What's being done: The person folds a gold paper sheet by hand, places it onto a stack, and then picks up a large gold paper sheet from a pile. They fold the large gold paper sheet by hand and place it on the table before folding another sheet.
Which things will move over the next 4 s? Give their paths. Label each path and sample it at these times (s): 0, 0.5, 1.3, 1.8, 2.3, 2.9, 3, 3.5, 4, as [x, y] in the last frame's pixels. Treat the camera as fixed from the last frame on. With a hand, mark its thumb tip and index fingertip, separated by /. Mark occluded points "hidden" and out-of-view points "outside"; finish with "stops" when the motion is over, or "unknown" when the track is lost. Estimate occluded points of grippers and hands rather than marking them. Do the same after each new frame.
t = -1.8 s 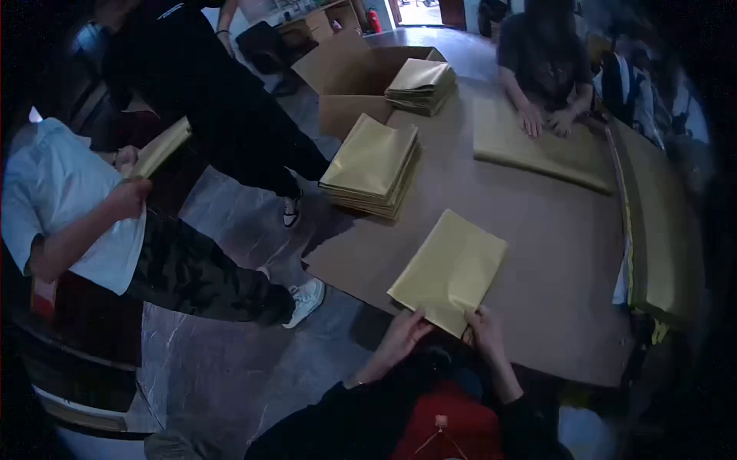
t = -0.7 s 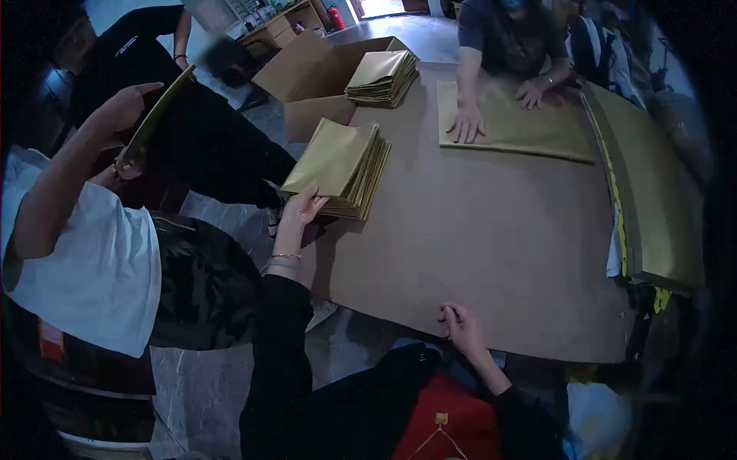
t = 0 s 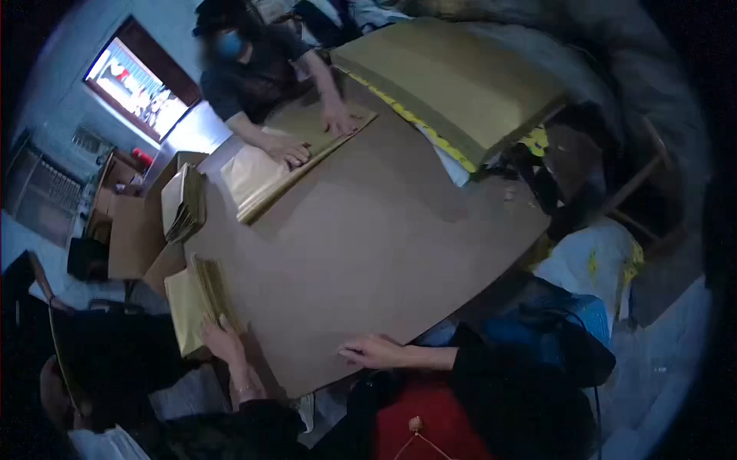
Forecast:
left hand: [222, 321]/[203, 318] [220, 311]/[203, 310] [480, 132]/[483, 123] [470, 109]/[469, 108] [469, 123]/[471, 120] [471, 125]/[476, 119] [472, 125]/[477, 119] [470, 112]/[467, 115] [471, 114]/[464, 118]
right hand: [345, 355]/[342, 352] [500, 144]/[493, 123] [500, 133]/[496, 128] [504, 142]/[498, 125] [501, 144]/[494, 134] [496, 125]/[495, 126] [496, 124]/[495, 122] [499, 140]/[497, 129] [493, 112]/[503, 102]

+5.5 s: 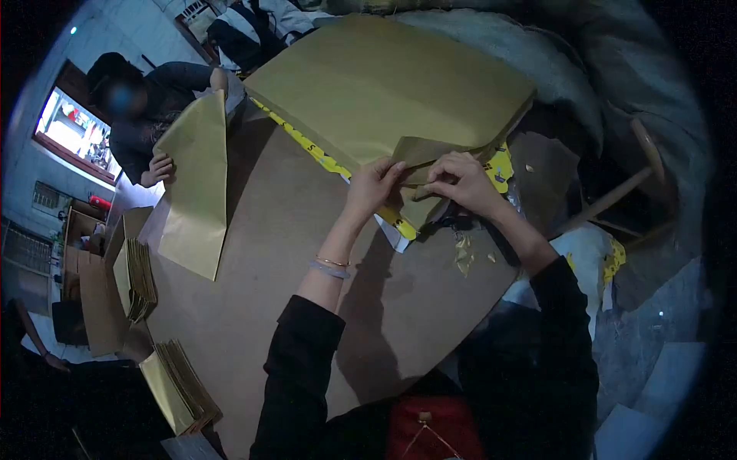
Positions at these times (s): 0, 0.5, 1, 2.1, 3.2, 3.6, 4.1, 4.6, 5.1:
large gold paper sheet: [394, 87] [393, 83] [384, 85] [303, 402] [289, 377] [293, 372] stops
left hand: [401, 163]/[398, 168] [408, 180]/[412, 167] [382, 164]/[397, 151] outside outside/[297, 450] stops
right hand: [430, 187]/[436, 179] [417, 165]/[422, 153] [523, 128]/[505, 125] [442, 349]/[444, 337] [437, 344]/[444, 329] [439, 347]/[444, 341] [436, 356]/[444, 335] stops

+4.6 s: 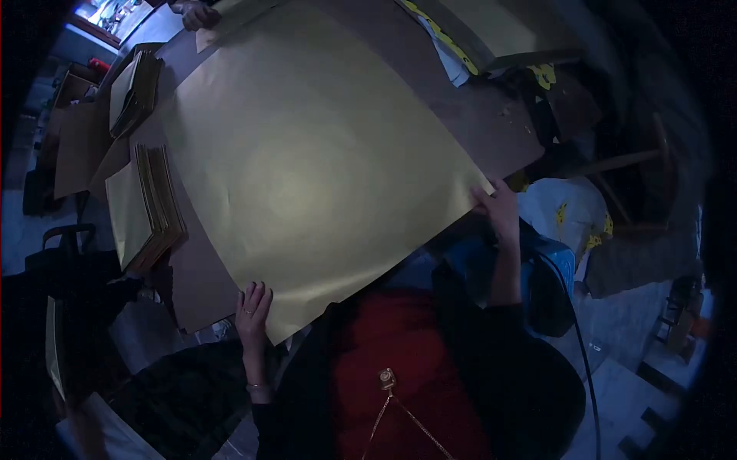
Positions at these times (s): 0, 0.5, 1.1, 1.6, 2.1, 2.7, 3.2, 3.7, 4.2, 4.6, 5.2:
large gold paper sheet: [314, 167] [315, 167] [312, 169] [301, 164] [238, 143] [256, 158] [90, 195] [286, 161] [307, 173] [308, 180] [302, 177]
left hand: [265, 306]/[268, 290] [265, 304]/[267, 289] [264, 301]/[265, 287] [256, 303]/[260, 289] [232, 295]/[229, 280] [196, 304]/[193, 290] unknown
right hand: [474, 186]/[478, 177] [474, 186]/[480, 177] [477, 183]/[480, 170] [498, 170]/[488, 161] [458, 136]/[445, 101] [443, 126]/[437, 116] unknown

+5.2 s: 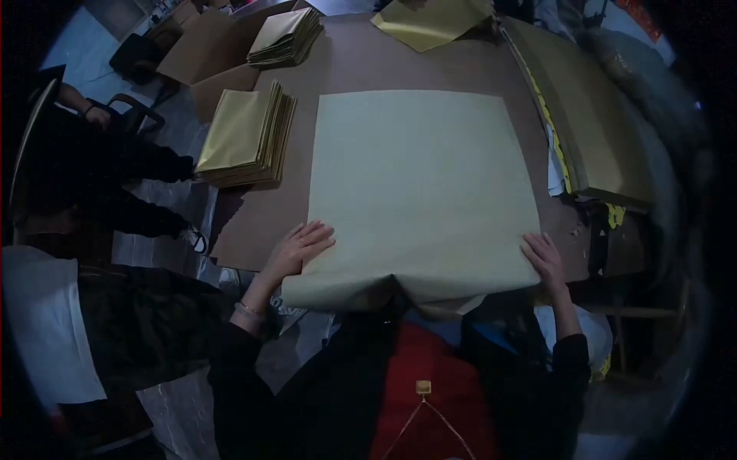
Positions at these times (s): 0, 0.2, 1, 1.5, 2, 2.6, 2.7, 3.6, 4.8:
large gold paper sheet: [417, 201] [422, 203] [426, 163] [419, 176] [419, 166] [442, 161] [439, 160] [457, 185] [454, 207]
left hand: [316, 253]/[332, 240] [314, 251]/[325, 232] [312, 195]/[311, 203] [320, 197]/[314, 195] [323, 169]/[314, 162] [337, 154]/[334, 168] [335, 154]/[333, 171] [335, 218]/[335, 222] [324, 243]/[323, 253]
right hand: [530, 259]/[524, 247] [543, 247]/[536, 236] [524, 165]/[542, 138] [527, 123]/[522, 119] [501, 119]/[500, 111] [522, 151]/[534, 141] [531, 157]/[539, 156] [554, 245]/[547, 248] [550, 289]/[544, 296]

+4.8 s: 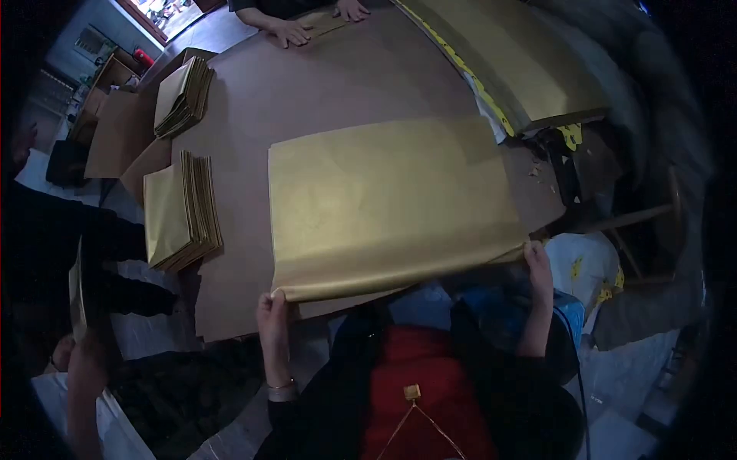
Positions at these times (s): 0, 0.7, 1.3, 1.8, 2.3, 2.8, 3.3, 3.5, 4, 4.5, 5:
large gold paper sheet: [389, 205] [388, 211] [387, 212] [387, 214] [388, 216] [388, 216] [384, 214] [376, 188] [329, 120] [343, 145] [342, 143]
left hand: [279, 292]/[283, 300] [281, 308]/[279, 312] [278, 308]/[282, 314] [281, 314]/[288, 316] [285, 311]/[289, 319] [290, 311]/[292, 323] [288, 308]/[286, 319] [277, 285]/[275, 294] [210, 209]/[213, 220] [259, 238]/[259, 251] [261, 240]/[263, 254]
right hand: [527, 243]/[524, 252] [519, 252]/[517, 260] [519, 250]/[518, 263] [518, 250]/[519, 263] [518, 249]/[519, 262] [517, 252]/[516, 262] [515, 248]/[518, 253] [511, 213]/[516, 219] [477, 106]/[483, 113] [470, 151]/[479, 154] [469, 152]/[476, 156]

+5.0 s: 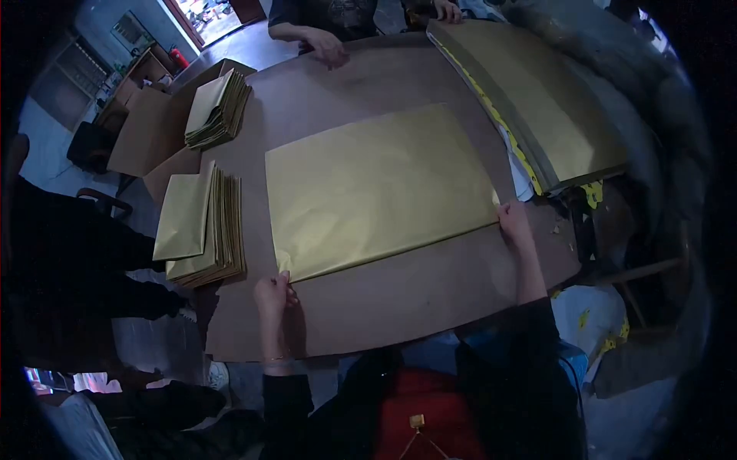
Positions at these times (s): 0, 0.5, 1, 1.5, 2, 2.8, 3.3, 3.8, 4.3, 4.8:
left hand: [286, 272]/[286, 286] [285, 272]/[286, 286] [285, 273]/[279, 283] [310, 273]/[312, 262] [313, 269]/[311, 261] [311, 272]/[312, 260] [287, 279]/[282, 265] [363, 281]/[353, 261] [396, 287]/[379, 256] [409, 285]/[390, 254]
right hand: [497, 206]/[502, 210] [495, 205]/[502, 209] [497, 203]/[505, 209] [499, 203]/[506, 204] [386, 245]/[383, 228] [489, 242]/[498, 222] [502, 234]/[511, 217] [505, 222]/[513, 216] [502, 198]/[505, 208] [500, 180]/[495, 173]

